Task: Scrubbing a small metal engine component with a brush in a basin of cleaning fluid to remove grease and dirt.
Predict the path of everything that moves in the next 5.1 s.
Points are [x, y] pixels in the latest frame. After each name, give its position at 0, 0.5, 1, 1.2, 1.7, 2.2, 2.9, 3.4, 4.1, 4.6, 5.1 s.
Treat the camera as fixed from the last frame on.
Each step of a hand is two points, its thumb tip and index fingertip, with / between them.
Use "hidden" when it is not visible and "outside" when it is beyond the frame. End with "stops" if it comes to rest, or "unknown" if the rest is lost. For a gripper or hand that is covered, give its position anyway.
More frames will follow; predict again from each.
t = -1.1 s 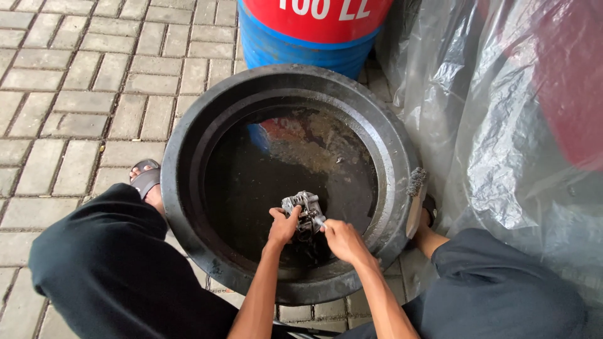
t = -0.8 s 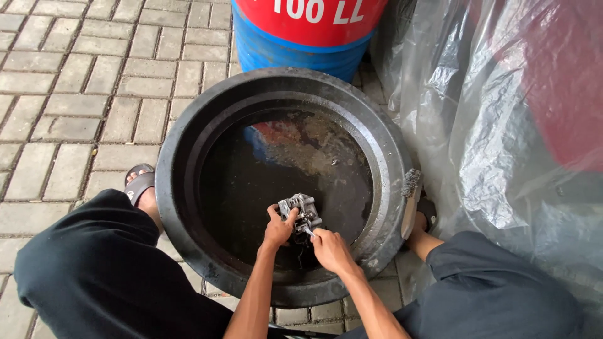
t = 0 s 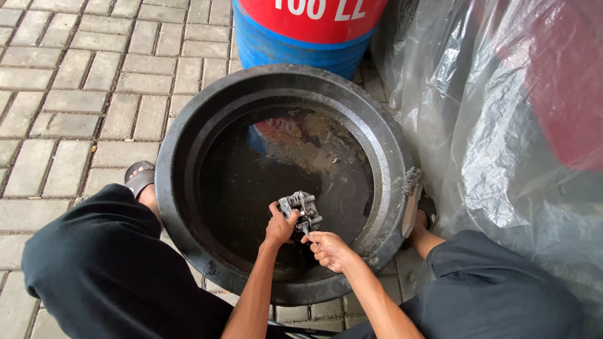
small thin scrubbing brush: [309, 235] [317, 229] [312, 227] [310, 228] [313, 224] [311, 230] [310, 229] [312, 228] [312, 235] [323, 232] [315, 231]
right hand: [310, 238]/[304, 241] [320, 233]/[313, 235] [318, 235]/[314, 236] [316, 234]/[310, 235] [315, 224]/[316, 233] [311, 236]/[318, 237] [309, 231]/[319, 238] [311, 226]/[317, 235] [305, 231]/[312, 240] [329, 239]/[322, 234] [323, 235]/[317, 240]

